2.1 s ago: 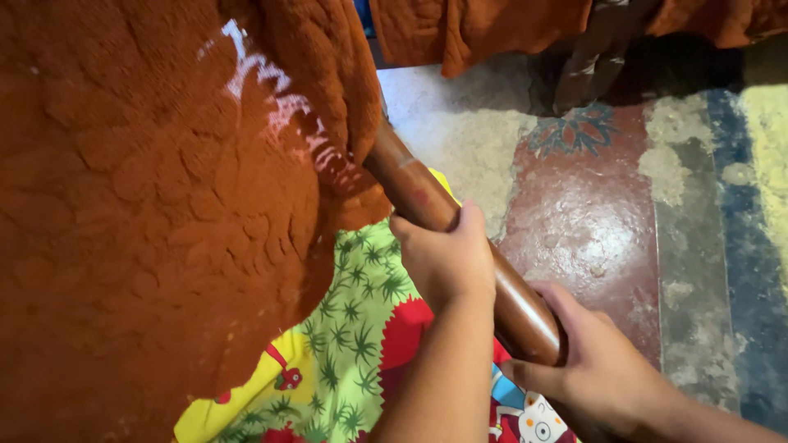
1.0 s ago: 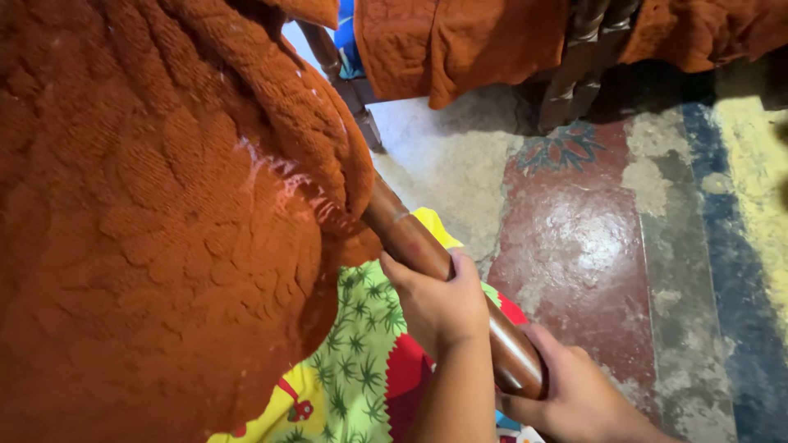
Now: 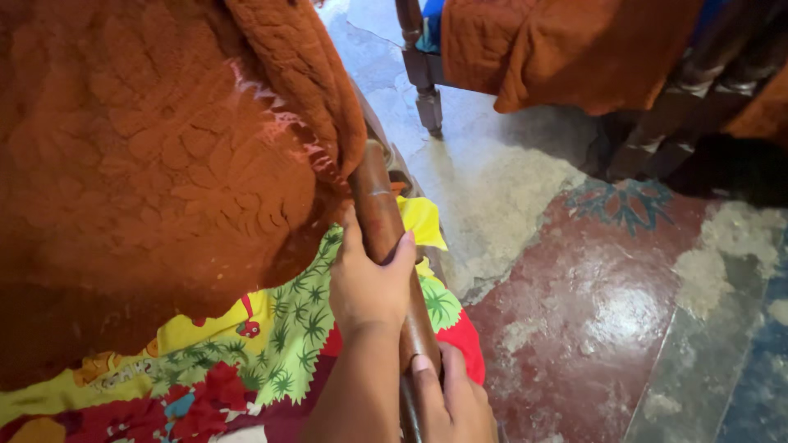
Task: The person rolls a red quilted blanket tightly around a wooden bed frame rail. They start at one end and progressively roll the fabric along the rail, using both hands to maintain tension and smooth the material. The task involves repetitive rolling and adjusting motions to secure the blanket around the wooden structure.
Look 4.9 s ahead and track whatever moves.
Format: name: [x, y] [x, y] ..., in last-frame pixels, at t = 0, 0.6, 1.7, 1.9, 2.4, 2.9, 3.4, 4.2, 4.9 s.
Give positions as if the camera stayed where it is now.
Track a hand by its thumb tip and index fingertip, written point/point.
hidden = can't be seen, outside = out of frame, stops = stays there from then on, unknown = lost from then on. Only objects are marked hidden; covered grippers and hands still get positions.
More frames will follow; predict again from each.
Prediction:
wooden sofa with rust-red quilted cover and cartoon-print seat: [209, 302] [205, 311] [216, 319] [199, 324] [199, 346] [213, 387] [215, 386] [213, 325] [248, 289]
left hand: [409, 238]/[350, 206] [414, 237]/[353, 207] [411, 229]/[343, 195] [404, 220]/[339, 185] [443, 265]/[380, 222] [448, 284]/[395, 243] [455, 294]/[390, 257] [414, 264]/[402, 244] [250, 395]/[292, 390]
right hand: [421, 355]/[431, 337] [455, 340]/[449, 337] [414, 268]/[385, 286] [407, 262]/[386, 277] [449, 310]/[427, 322] [453, 318]/[432, 349] [464, 341]/[444, 377] [446, 338]/[468, 323] [416, 421]/[425, 390]

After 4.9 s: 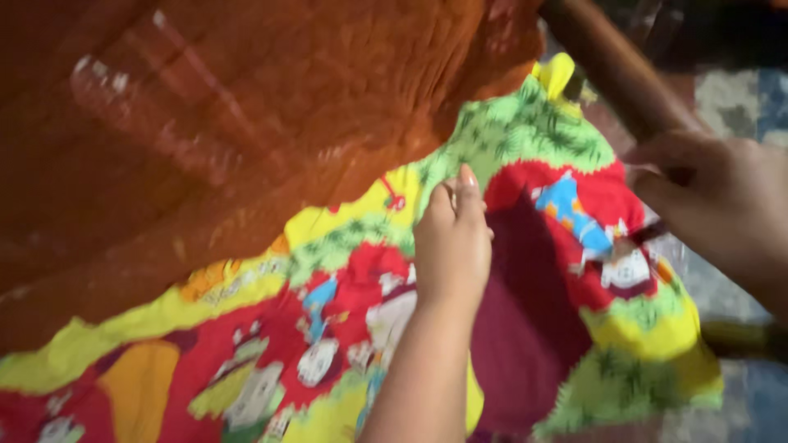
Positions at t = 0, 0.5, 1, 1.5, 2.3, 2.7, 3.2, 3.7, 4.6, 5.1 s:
wooden sofa with rust-red quilted cover and cartoon-print seat: [246, 265] [246, 265] [246, 265] [246, 265] [246, 265] [135, 249] [145, 276] [121, 276] [120, 272] [131, 278]
left hand: [469, 175]/[479, 198] [242, 287]/[243, 279] [62, 282]/[38, 250] outside outside outside outside outside outside outside
right hand: [638, 180]/[637, 159] [311, 274]/[314, 258] [108, 253]/[118, 223] outside outside outside outside outside outside outside

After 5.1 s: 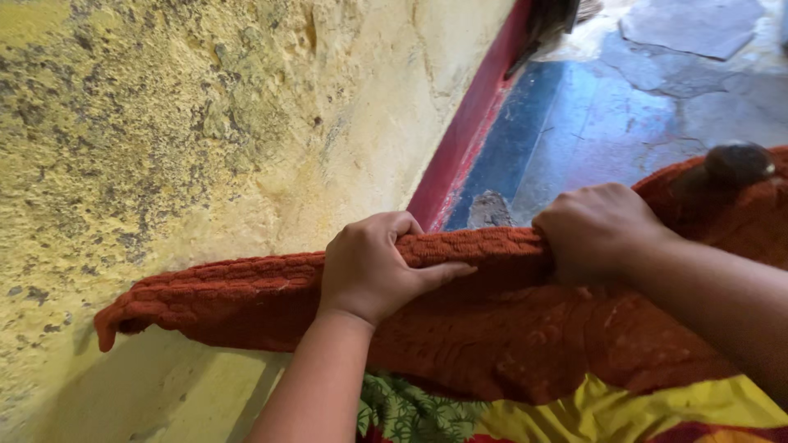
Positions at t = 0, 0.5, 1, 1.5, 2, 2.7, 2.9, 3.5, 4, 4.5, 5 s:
wooden sofa with rust-red quilted cover and cartoon-print seat: [591, 363] [618, 353] [640, 349] [637, 350] [635, 356] [597, 337] stops
left hand: [469, 273]/[414, 252] [467, 260]/[435, 222] [734, 180]/[649, 167] [720, 170]/[658, 184] [715, 165]/[650, 179] [686, 286]/[608, 248] [528, 382]/[481, 338] outside outside [211, 426]/[208, 289] outside
right hand: [575, 275]/[566, 253] [638, 243]/[638, 192] outside outside outside [783, 238]/outside [762, 318]/[783, 235] outside outside/[362, 424] outside outside

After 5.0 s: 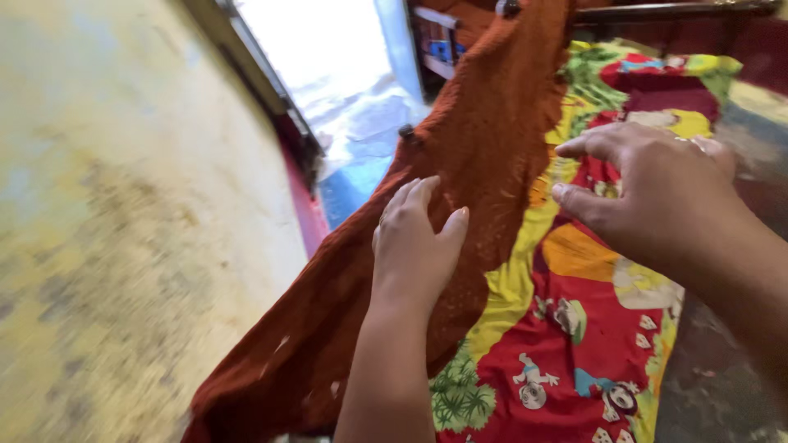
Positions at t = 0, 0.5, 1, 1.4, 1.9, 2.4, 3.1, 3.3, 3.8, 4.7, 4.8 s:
wooden sofa with rust-red quilted cover and cartoon-print seat: [523, 221] [523, 221] [482, 113] [471, 125] [474, 138] [477, 129] [473, 138] [480, 148] [485, 190] [488, 168] [489, 165]
left hand: [461, 207]/[429, 174] [439, 194]/[411, 165] [414, 166]/[403, 164] [417, 164]/[407, 165] [425, 160]/[431, 151] [446, 146]/[438, 125] [444, 129]/[441, 118] [452, 129]/[447, 115] [462, 132]/[455, 112] [448, 147]/[444, 134] [446, 147]/[442, 131]
right hand: [564, 194]/[576, 146] [490, 176]/[494, 147] [395, 164]/[389, 152] [385, 161]/[387, 161] [404, 152]/[402, 147] [416, 138]/[414, 136] [425, 123]/[423, 123] [432, 116]/[431, 120] [437, 122]/[436, 122] [422, 132]/[422, 132] [422, 132]/[422, 131]

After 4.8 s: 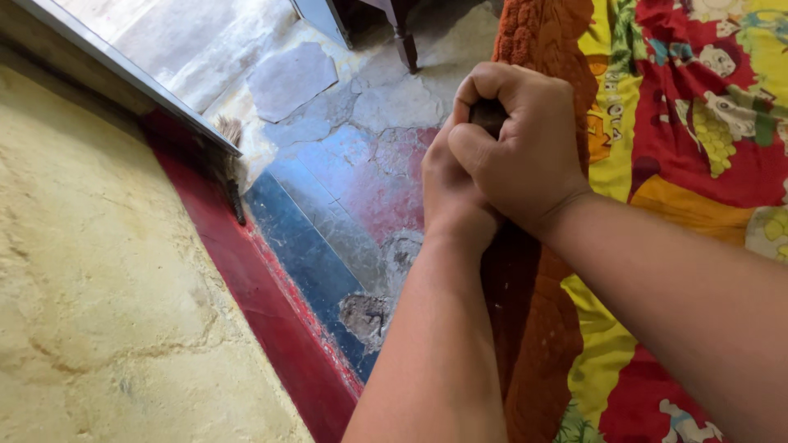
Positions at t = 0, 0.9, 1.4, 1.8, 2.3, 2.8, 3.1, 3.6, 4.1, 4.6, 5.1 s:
wooden sofa with rust-red quilted cover and cartoon-print seat: [622, 166] [640, 157] [772, 175] outside outside stops
left hand: [521, 145]/[494, 108] [477, 132]/[468, 104] [504, 126]/[437, 72] [446, 107]/[415, 116] [466, 115]/[365, 88] [616, 280]/[626, 204] outside unknown
right hand: [467, 125]/[466, 122] [414, 125]/[421, 81] [709, 223]/[746, 167] outside outside outside outside unknown

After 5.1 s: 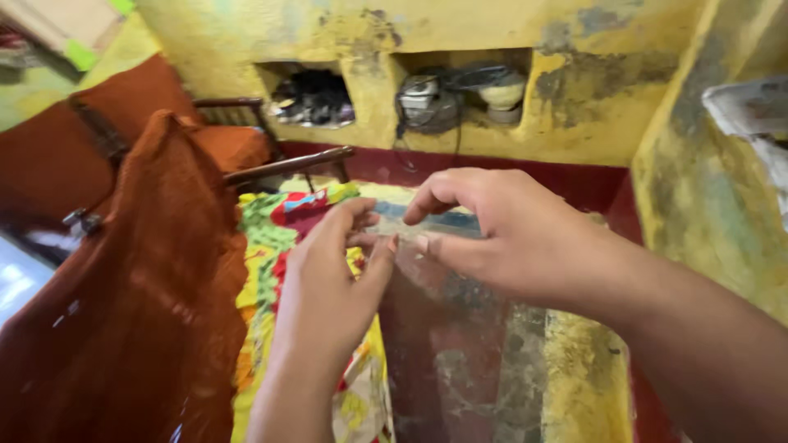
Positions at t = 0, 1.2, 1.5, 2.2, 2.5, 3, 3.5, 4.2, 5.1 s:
wooden sofa with rust-red quilted cover and cartoon-print seat: [240, 345] [240, 345] [240, 345] [221, 168] [233, 162] [230, 164] [231, 167] [231, 172] [239, 181]
left hand: [389, 243]/[365, 202] [360, 96]/[330, 72] [313, 96]/[298, 85] [278, 129]/[274, 141] [282, 137]/[277, 150] [281, 137]/[278, 145] [282, 139]/[279, 147] [282, 140]/[280, 146] [290, 121]/[286, 134]
right hand: [428, 245]/[419, 225] [382, 80]/[385, 83] [327, 83]/[331, 90] [304, 116]/[310, 117] [308, 125]/[321, 135] [310, 130]/[321, 141] [309, 129]/[318, 139] [312, 131]/[322, 140] [319, 112]/[330, 119]

